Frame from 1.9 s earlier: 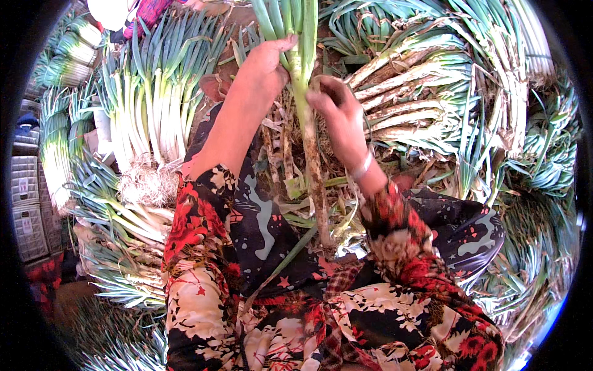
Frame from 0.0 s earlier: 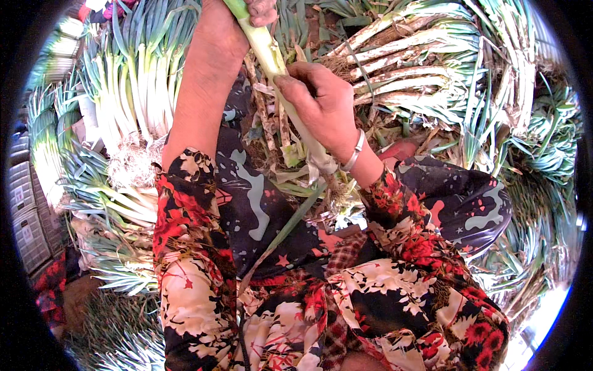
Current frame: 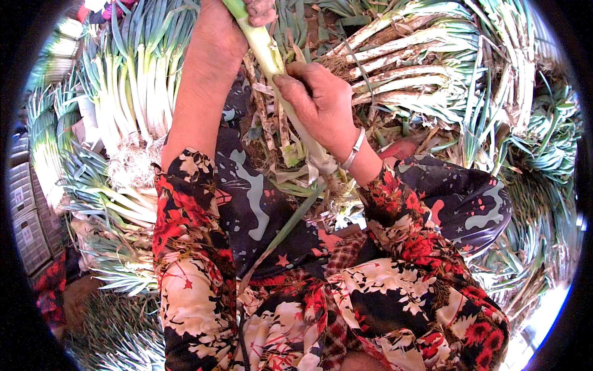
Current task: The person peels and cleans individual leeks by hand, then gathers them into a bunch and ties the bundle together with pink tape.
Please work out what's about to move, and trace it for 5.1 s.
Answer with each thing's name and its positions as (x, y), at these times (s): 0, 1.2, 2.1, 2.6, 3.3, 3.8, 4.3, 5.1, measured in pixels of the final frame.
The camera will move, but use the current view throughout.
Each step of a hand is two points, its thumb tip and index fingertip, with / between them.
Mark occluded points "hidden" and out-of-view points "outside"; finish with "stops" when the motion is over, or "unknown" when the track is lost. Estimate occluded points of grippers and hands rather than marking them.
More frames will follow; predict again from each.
slender leek with green leaves: (273, 65) outside (277, 52) (460, 147) (63, 209) (121, 213) (102, 202) (102, 202)
thick curved leek with green leaves: (280, 104) (280, 104) (280, 104) (280, 104) (280, 104) (280, 104) (341, 60) (499, 41)
left hand: outside outside/(281, 14) (267, 15)/(269, 23) (250, 32)/(264, 36) (101, 152)/(93, 140) (145, 217)/(148, 222) (122, 170)/(133, 177) outside
right hand: (283, 84)/(289, 76) (304, 71)/(290, 86) (375, 184)/(368, 180) (519, 274)/(519, 257) (262, 171)/(248, 143) (315, 114)/(322, 119) (363, 91)/(371, 97) (469, 140)/(477, 131)

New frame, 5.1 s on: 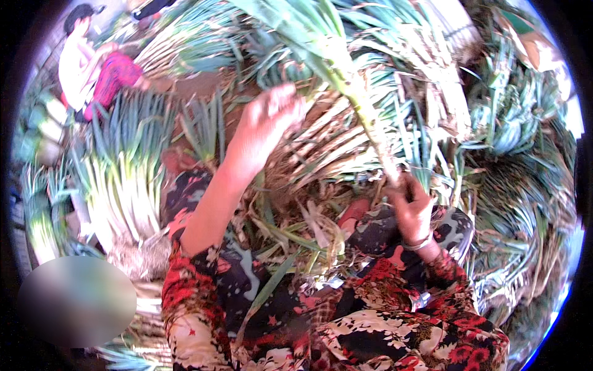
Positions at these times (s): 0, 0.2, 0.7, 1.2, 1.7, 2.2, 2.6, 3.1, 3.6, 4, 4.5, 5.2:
thick curved leek with green leaves: (359, 102) (247, 151) (221, 177) (173, 166) (215, 161) (205, 159) (195, 162) (184, 140) (201, 139) (203, 158) (206, 154) (207, 179)
left hand: (291, 99)/(292, 93) (223, 77)/(227, 74) (224, 112)/(205, 97) (158, 103)/(160, 100) (172, 99)/(179, 94) (153, 121)/(158, 113) (181, 112)/(188, 117) (150, 110)/(153, 126) (191, 102)/(206, 113) (181, 103)/(200, 117) (172, 100)/(190, 94) (189, 103)/(201, 102)
right hand: (389, 193)/(397, 180) (308, 229)/(317, 212) (220, 137)/(224, 127) (321, 268)/(320, 252) (227, 146)/(232, 144) (294, 213)/(291, 194) (248, 211)/(251, 195) (350, 292)/(351, 286) (229, 173)/(245, 157) (248, 170)/(247, 169) (259, 210)/(265, 199) (280, 205)/(283, 207)

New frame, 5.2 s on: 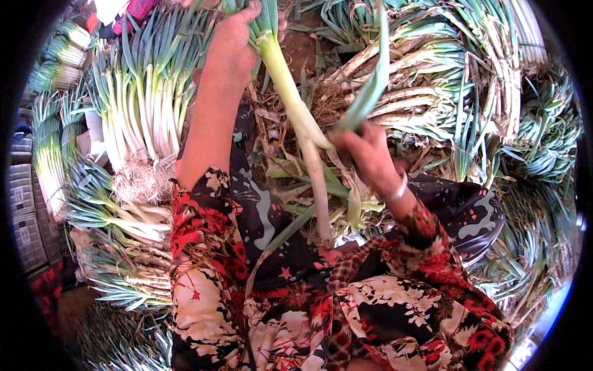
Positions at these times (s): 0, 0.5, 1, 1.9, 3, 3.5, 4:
thick curved leek with green leaves: (283, 82) (270, 78) (305, 73) (251, 47) (108, 133) (111, 115) hidden
left hand: (259, 4)/(273, 8) outside (268, 14)/(279, 24) outside (112, 155)/(98, 154) (131, 155)/(114, 149) (196, 52)/(186, 39)
right hand: (341, 139)/(340, 142) (358, 198)/(362, 174) (317, 136)/(311, 129) (316, 157)/(311, 161) (295, 170)/(305, 159) (286, 147)/(296, 145) (268, 141)/(273, 141)

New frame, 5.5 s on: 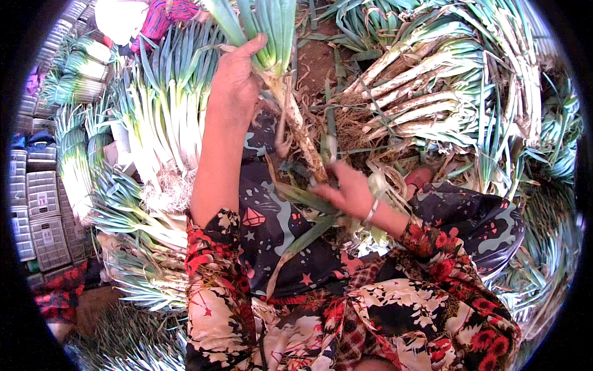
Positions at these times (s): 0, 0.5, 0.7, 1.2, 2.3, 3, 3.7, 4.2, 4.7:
leek with fanned green leaves: (283, 97) (272, 100) (294, 100) (303, 109) (281, 104) (263, 101) (256, 87) (235, 86) (183, 81)
left hand: (265, 36)/(270, 33) (249, 39)/(260, 34) (263, 39)/(275, 35) (290, 32)/(255, 26) (224, 30)/(247, 21) (209, 28)/(239, 28) (195, 41)/(216, 39) (220, 49)/(228, 56) (168, 28)/(166, 30)
right hand: (319, 184)/(331, 160) (324, 212)/(326, 205) (309, 162)/(316, 130) (285, 86)/(295, 76) (281, 130)/(293, 107) (314, 110)/(320, 114) (320, 163)/(316, 171) (382, 266)/(378, 259) (340, 219)/(347, 216)

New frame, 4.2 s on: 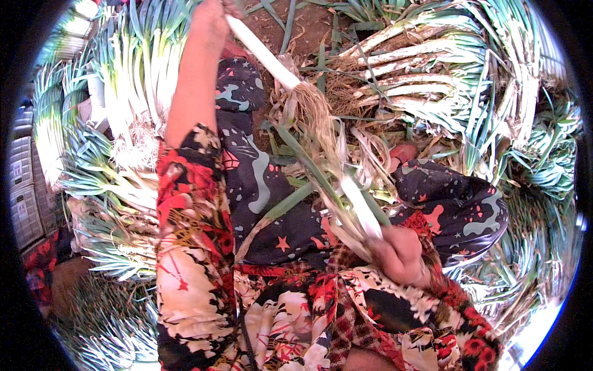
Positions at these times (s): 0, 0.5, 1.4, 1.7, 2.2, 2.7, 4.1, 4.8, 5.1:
leek with fanned green leaves: (236, 26) (180, 14) (140, 72) (140, 72) (140, 72) (140, 72) hidden hidden hidden
heap of leek peelings: (334, 167) (334, 167) (329, 149) (367, 185) (370, 179) (367, 166) hidden hidden hidden
left hand: outside outside (138, 114)/(130, 102) unknown
right hand: (373, 236)/(368, 228) (325, 183)/(331, 181) (280, 158)/(279, 133) (336, 217)/(329, 202) (358, 200)/(345, 183) (493, 89)/(496, 80) (344, 140)/(347, 133) (327, 118)/(330, 112) (329, 96)/(334, 90)

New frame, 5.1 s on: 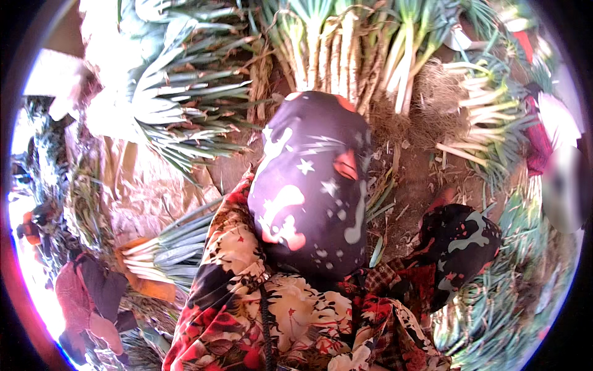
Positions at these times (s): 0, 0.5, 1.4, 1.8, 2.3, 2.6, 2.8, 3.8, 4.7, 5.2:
bunch of unpeeled leeks: (329, 51) (329, 51) (329, 51) (338, 55) (363, 48) (377, 53) (397, 54) (373, 54) (366, 55) (384, 53)
left hand: (267, 144)/(270, 144) (279, 119)/(281, 124) (283, 101)/(283, 102) (268, 100)/(269, 97) (347, 118)/(356, 114) (345, 123)/(349, 117) (342, 120)/(346, 113) (349, 137)/(354, 126) (352, 131)/(355, 122) (346, 128)/(351, 122)
right hand: (444, 241)/(444, 241) (433, 150)/(431, 153) (352, 131)/(359, 141) (344, 124)/(351, 127) (369, 127)/(371, 124) (362, 128)/(360, 120) (368, 138)/(365, 118) (365, 115)/(360, 107) (367, 123)/(362, 116) (368, 126)/(364, 120)

